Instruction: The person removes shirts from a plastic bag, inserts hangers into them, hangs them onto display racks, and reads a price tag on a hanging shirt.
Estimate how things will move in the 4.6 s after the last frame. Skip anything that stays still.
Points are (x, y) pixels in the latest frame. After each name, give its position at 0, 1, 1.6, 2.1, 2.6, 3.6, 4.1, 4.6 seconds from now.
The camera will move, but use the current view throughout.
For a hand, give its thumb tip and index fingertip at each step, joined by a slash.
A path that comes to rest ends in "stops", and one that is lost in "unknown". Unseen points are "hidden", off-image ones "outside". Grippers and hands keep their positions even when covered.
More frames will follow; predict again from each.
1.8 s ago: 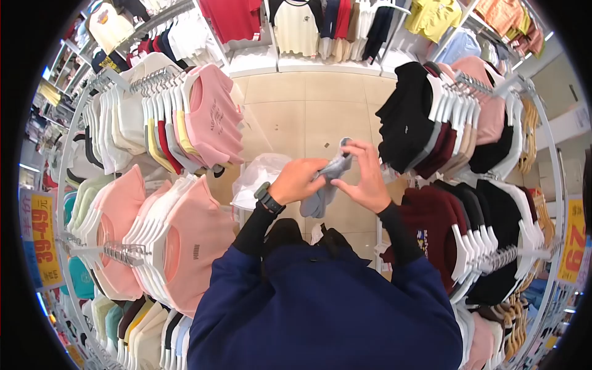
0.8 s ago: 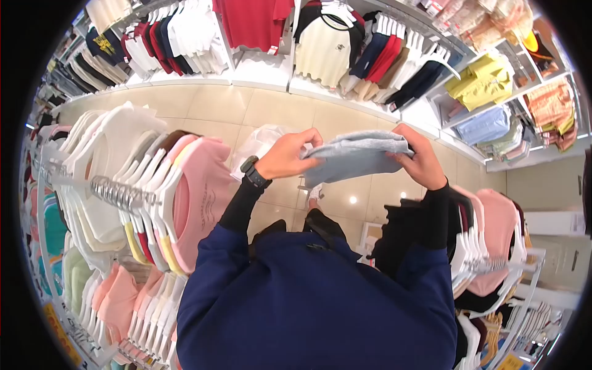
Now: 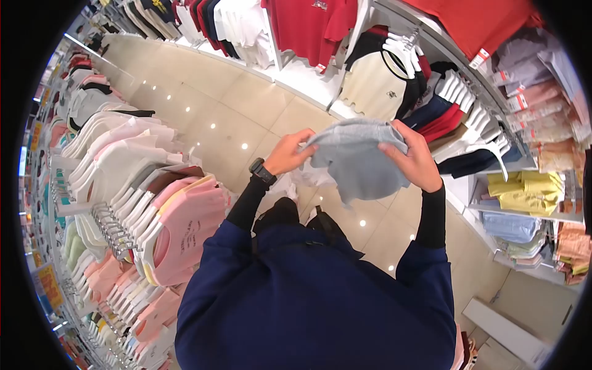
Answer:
grey T-shirt: (361, 159) (215, 29) (200, 27) (154, 41) (113, 47) (104, 78) (88, 100) (79, 116)
translucent white plastic bag: (291, 181) (187, 81) (180, 50) (146, 58) (126, 72) (113, 58) (87, 88) (74, 128)
left hand: (316, 149)/(316, 142) (217, 53)/(212, 49) (180, 35)/(188, 34) (138, 50)/(144, 45) (120, 71)/(127, 65) (101, 85)/(104, 85) (82, 110)/(83, 109) (75, 119)/(73, 123)
right hand: (380, 145)/(386, 137) (204, 7)/(205, 12) (182, 4)/(178, 17) (154, 33)/(153, 42) (116, 42)/(115, 46) (103, 68)/(104, 76) (88, 93)/(87, 103) (79, 114)/(78, 126)

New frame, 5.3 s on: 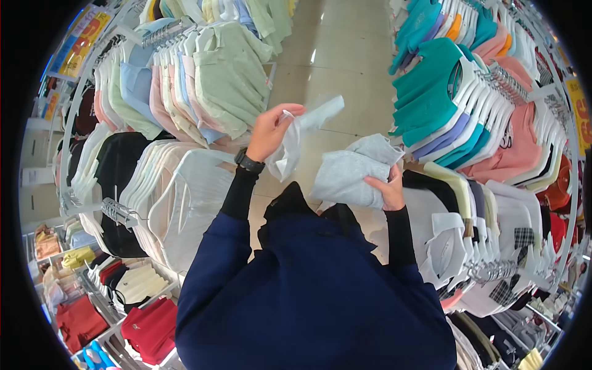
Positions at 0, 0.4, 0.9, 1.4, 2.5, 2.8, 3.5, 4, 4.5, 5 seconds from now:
grey T-shirt: (356, 172) (356, 128) (325, 82) (318, 79) (341, 50) (338, 34) (332, 1) outside hidden hidden
translucent white plastic bag: (294, 139) (301, 107) (290, 88) (298, 37) outside outside outside outside outside outside
left hand: (290, 124)/(300, 107) (289, 91)/(289, 86) (305, 48)/(304, 57) (285, 26)/(290, 35) outside outside outside outside outside outside
right hand: (363, 179)/(373, 156) (368, 159)/(378, 145) (326, 112)/(322, 102) (325, 64)/(329, 59) (327, 33)/(327, 30) (325, 24)/(335, 22) outside/(331, 0) outside outside outside

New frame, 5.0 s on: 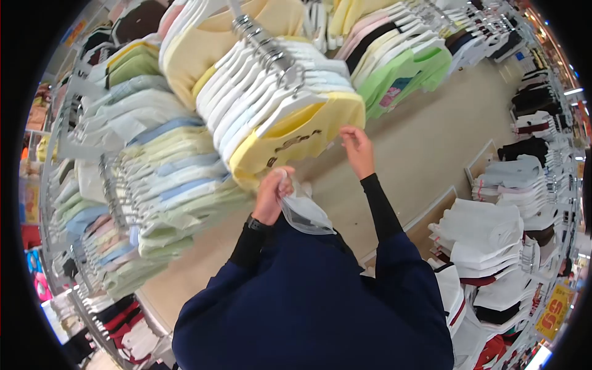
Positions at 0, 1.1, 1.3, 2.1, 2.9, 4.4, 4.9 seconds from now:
translucent white plastic bag: (303, 211) (338, 173) (317, 187) (335, 156) (346, 164) (292, 183) (298, 253)
light blue printed T-shirt: hidden hidden hidden hidden (370, 82) (387, 139) (335, 135)
white plastic hanger: hidden hidden hidden hidden (370, 27) (378, 77) (307, 94)
yellow printed T-shirt on a hanger: (296, 139) (295, 143) (307, 142) (315, 133) (336, 132) (370, 106) (370, 106)
left hand: (281, 171)/(292, 171) (286, 155)/(285, 156) (261, 154)/(243, 149) (297, 114)/(284, 92) (304, 99)/(292, 95) (253, 178)/(243, 162) (245, 266)/(231, 252)
right hand: (345, 136)/(342, 131) (372, 134)/(363, 120) (374, 120)/(365, 104) (323, 95)/(317, 83) (406, 46)/(405, 36) (408, 81)/(408, 67) (342, 93)/(339, 81)

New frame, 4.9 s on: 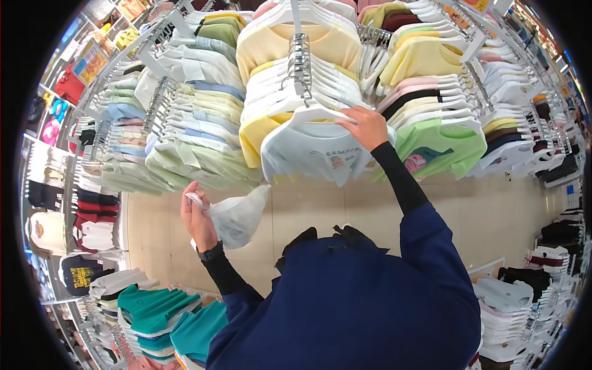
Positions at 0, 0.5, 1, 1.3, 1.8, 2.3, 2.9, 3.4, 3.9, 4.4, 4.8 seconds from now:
translucent white plastic bag: (236, 217) (280, 210) (315, 196) (324, 194) (338, 194) (331, 194) (335, 200) (349, 202) (341, 196) (327, 209) (322, 207)
light blue printed T-shirt: (319, 153) (313, 153) (312, 153) (306, 160) (318, 163) (313, 157) (285, 151) (289, 165) (389, 192) (412, 178) (383, 158)
white plastic hanger: (314, 112) (305, 115) (299, 116) (294, 121) (293, 126) (295, 125) (309, 130) (307, 122) (299, 111) stops
left hand: (196, 196)/(195, 182) (235, 191)/(240, 181) (282, 163)/(291, 160) (313, 144)/(322, 141) (319, 142)/(329, 139) (317, 141)/(326, 134) (325, 143)/(331, 133) (335, 139)/(339, 129) (324, 145)/(327, 137) (311, 158)/(319, 157) (315, 160)/(313, 149)
right hand: (340, 122)/(345, 113) (331, 127)/(334, 117) (349, 142)/(344, 131) (341, 159)/(343, 150) (338, 153)/(331, 147) (346, 183)/(356, 179) (354, 198)/(356, 196) (347, 169)/(347, 165) (393, 164)/(390, 164) (433, 138)/(446, 132) (435, 121)/(444, 116)

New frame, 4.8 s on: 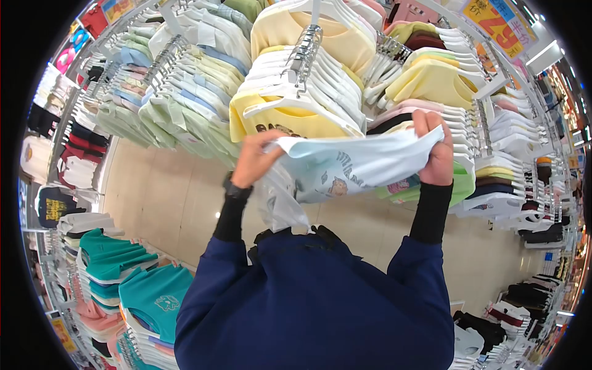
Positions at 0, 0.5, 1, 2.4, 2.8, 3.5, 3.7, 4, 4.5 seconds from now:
translucent white plastic bag: (280, 199) (217, 195) (167, 242) (108, 238) (91, 207) (72, 200) (71, 195) (65, 183) (65, 178)
light blue printed T-shirt: (352, 166) (293, 151) (205, 182) (93, 189) (83, 184) (70, 185) (70, 180) (65, 169) (63, 156)
left hand: (286, 150)/(288, 139) (214, 144)/(215, 145) (148, 194)/(153, 196) (74, 226)/(77, 217) (78, 187)/(79, 184) (69, 181)/(68, 179) (69, 176)/(68, 175) (64, 171)/(64, 168) (65, 165)/(65, 164)
right hand: (418, 143)/(429, 140) (383, 107)/(369, 90) (268, 111)/(261, 115) (89, 135)/(87, 146) (76, 171)/(78, 171) (67, 179)/(69, 178) (68, 175)/(70, 175) (63, 165)/(60, 159) (57, 151)/(57, 149)

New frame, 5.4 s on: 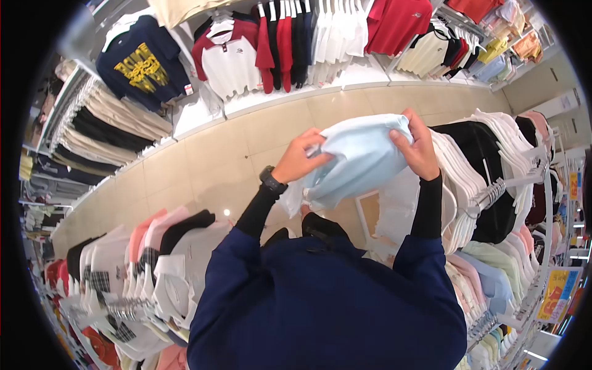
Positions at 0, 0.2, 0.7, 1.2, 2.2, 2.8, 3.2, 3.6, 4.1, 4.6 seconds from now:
translucent white plastic bag: (291, 199) (299, 153) (322, 80) (326, 34) (392, 24) (433, 33) (434, 42) (455, 46) (477, 52) (496, 72)
light blue printed T-shirt: (356, 157) (368, 121) (382, 69) (390, 31) (443, 33) (470, 53) (469, 56) (481, 52) (485, 69) (503, 90)
left hand: (330, 156)/(328, 147) (337, 110)/(335, 111) (352, 57)/(345, 58) (358, 31)/(359, 31) (417, 34)/(416, 35) (449, 40)/(451, 40) (455, 50)/(454, 49) (469, 54)/(470, 59) (489, 64)/(488, 68) (506, 83)/(504, 86)
right hand: (389, 132)/(397, 131) (403, 99)/(411, 101) (411, 68)/(418, 69) (419, 20)/(425, 24) (469, 26)/(470, 29) (491, 59)/(495, 60) (487, 59)/(484, 57) (493, 46)/(491, 48) (495, 76)/(489, 74) (505, 94)/(504, 99)

